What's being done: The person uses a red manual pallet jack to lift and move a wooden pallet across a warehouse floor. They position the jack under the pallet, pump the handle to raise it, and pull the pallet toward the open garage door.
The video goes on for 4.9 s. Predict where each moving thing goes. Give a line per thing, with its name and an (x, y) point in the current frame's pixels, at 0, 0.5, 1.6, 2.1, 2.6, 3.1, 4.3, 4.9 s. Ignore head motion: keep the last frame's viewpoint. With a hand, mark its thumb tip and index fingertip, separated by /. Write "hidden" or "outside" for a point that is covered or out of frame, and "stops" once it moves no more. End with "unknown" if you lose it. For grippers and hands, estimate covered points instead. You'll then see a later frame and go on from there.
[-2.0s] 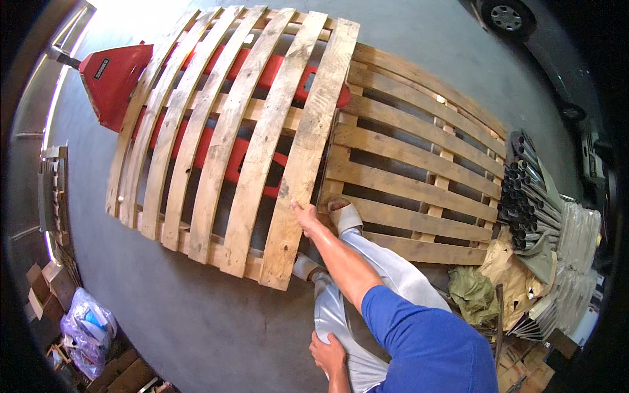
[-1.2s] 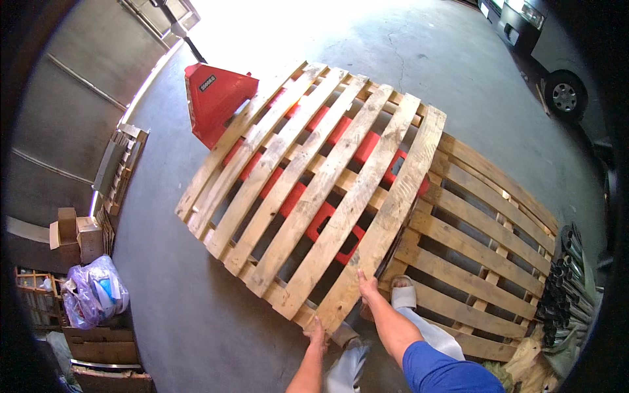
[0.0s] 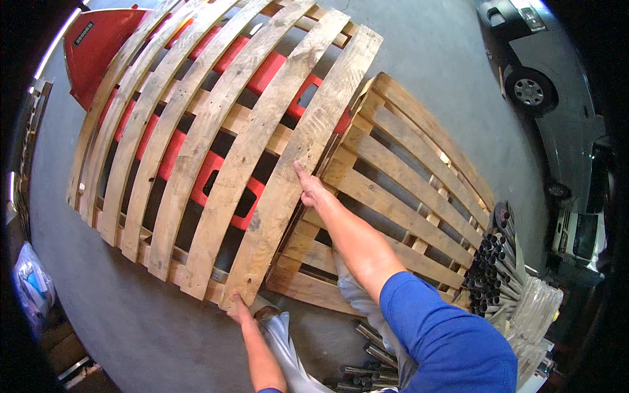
wooden pallet: (208, 123) (197, 135) outside stops
left hand: (236, 289)/(231, 299) (229, 301)/(224, 313) (273, 371)/(272, 358) unknown
right hand: (295, 161)/(297, 172) (286, 167)/(297, 179) (377, 273)/(387, 275) (197, 338)/(212, 341) (46, 238)/(56, 239) (41, 166)/(53, 170) unknown

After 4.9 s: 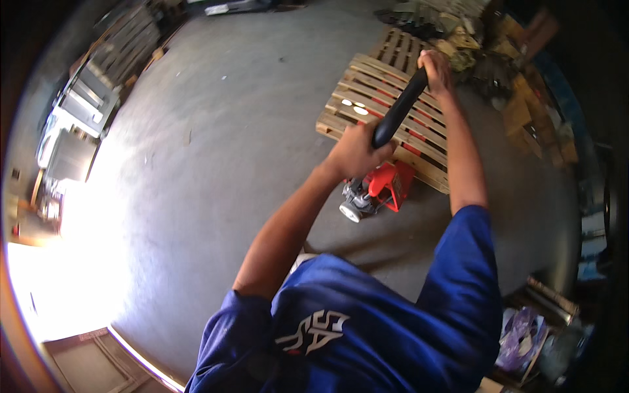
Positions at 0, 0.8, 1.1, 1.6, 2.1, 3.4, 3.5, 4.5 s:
wooden pallet: (385, 110) (385, 110) (385, 110) (385, 110) (385, 110) (374, 144) (370, 144) (204, 197)
red manual pallet jack: (385, 183) (359, 153) (359, 154) (356, 158) (362, 163) (366, 183) (365, 183) (292, 213)
left hand: (390, 149)/(383, 130) (391, 176)/(390, 168) (387, 168)/(387, 161) (396, 211)/(415, 172) (411, 96)/(437, 64) (257, 292)/(256, 280) (251, 291)/(249, 280) (154, 255)/(153, 246)
right hand: (422, 52)/(423, 66) (427, 66)/(431, 76) (421, 69)/(425, 68) (418, 89)/(436, 100) (436, 158)/(431, 138) (321, 335)/(334, 318) (312, 334)/(325, 318) (173, 307)/(183, 302)

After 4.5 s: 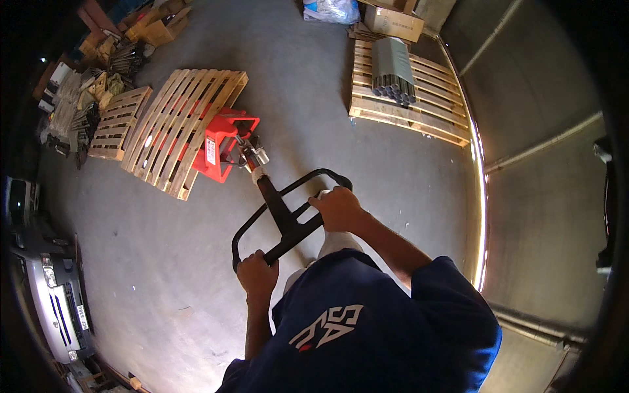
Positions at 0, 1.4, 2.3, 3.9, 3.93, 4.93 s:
wooden pallet: (180, 126) outside outside outside outside outside
red manual pallet jack: (224, 142) outside outside outside outside outside
left hand: (273, 259)/(262, 261) outside outside outside outside outside
right hand: (326, 216)/(312, 202) outside outside outside outside outside

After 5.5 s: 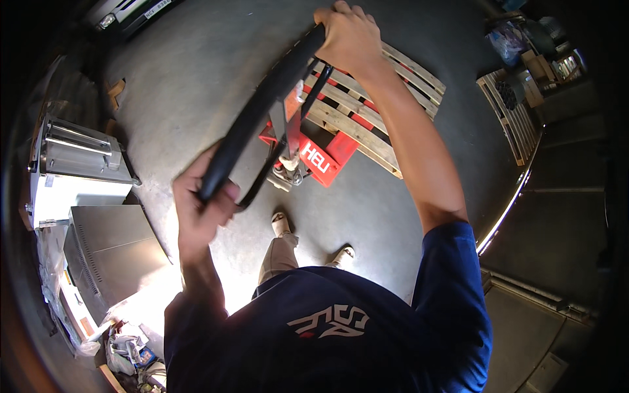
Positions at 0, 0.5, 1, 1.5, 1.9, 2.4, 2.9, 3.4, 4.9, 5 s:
wooden pallet: (371, 98) (276, 57) (217, 27) (222, 2) outside outside outside outside stops
red manual pallet jack: (310, 155) (192, 96) (149, 49) (154, 17) (164, 9) (170, 2) stops
left hand: (221, 199)/(227, 142) (108, 80)/(117, 81) (122, 28)/(130, 26) (143, 11)/(149, 11) (147, 8)/(154, 9) outside outside outside outside outside
right hand: (320, 41)/(323, 29) (211, 15)/outside (149, 29)/(169, 23) (163, 28)/(171, 23) (172, 19)/(180, 13) (155, 12)/(161, 15) (154, 15)/(157, 19) (159, 16)/(156, 20) (162, 11)/(163, 15) (162, 11)/(163, 14)

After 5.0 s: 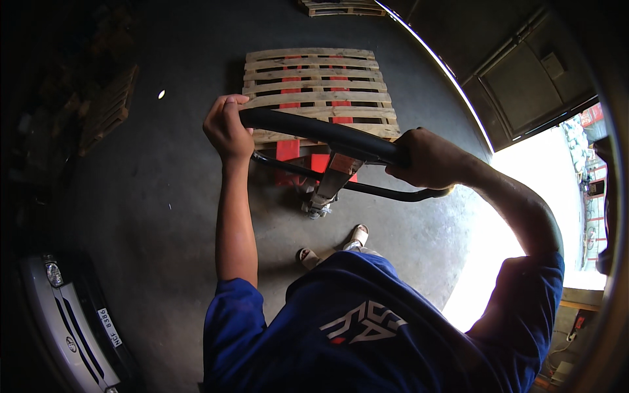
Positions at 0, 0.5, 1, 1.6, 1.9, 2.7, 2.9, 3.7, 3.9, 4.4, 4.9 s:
red manual pallet jack: (316, 164) (320, 164) (323, 165) (326, 166) (327, 167) (329, 168) (328, 168) (330, 173) (329, 174) (332, 176) (334, 178)
left hand: (230, 101)/(245, 103) (228, 100)/(243, 103) (225, 101)/(243, 105) (223, 101)/(242, 106) (222, 103)/(242, 107) (219, 105)/(240, 109) (219, 106)/(239, 110) (215, 109)/(237, 116) (213, 111)/(236, 117) (214, 113)/(235, 120) (215, 117)/(237, 120)
right hand: (390, 170)/(401, 168) (394, 165)/(404, 171) (390, 168)/(401, 166) (390, 168)/(400, 164) (391, 170)/(399, 165) (397, 167)/(401, 166) (393, 173)/(398, 165) (400, 171)/(403, 170) stops

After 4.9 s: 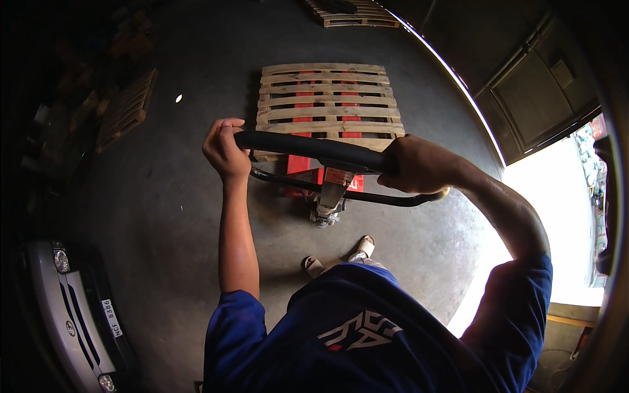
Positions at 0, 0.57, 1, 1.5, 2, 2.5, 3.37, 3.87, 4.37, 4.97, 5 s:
red manual pallet jack: (323, 177) (324, 178) (326, 179) (327, 181) (330, 186) (356, 156) (365, 107) (302, 83) (253, 78) (266, 52) (266, 51)
left hand: (223, 122)/(242, 126) (222, 127)/(242, 134) (221, 128)/(241, 137) (221, 133)/(241, 138) (227, 157)/(243, 154) (311, 235)/(307, 221) (227, 197)/(221, 200) (177, 169)/(180, 172) (197, 108)/(207, 111) (210, 72)/(220, 78) (210, 71)/(220, 76)
right hand: (390, 174)/(393, 175) (392, 177)/(396, 177) (389, 178)/(396, 179) (390, 182)/(397, 181) (395, 180)/(399, 165) (413, 135)/(434, 111) (363, 105)/(371, 80) (312, 77)/(322, 55) (326, 84)/(350, 63) (332, 49)/(351, 35) (332, 47)/(350, 33)

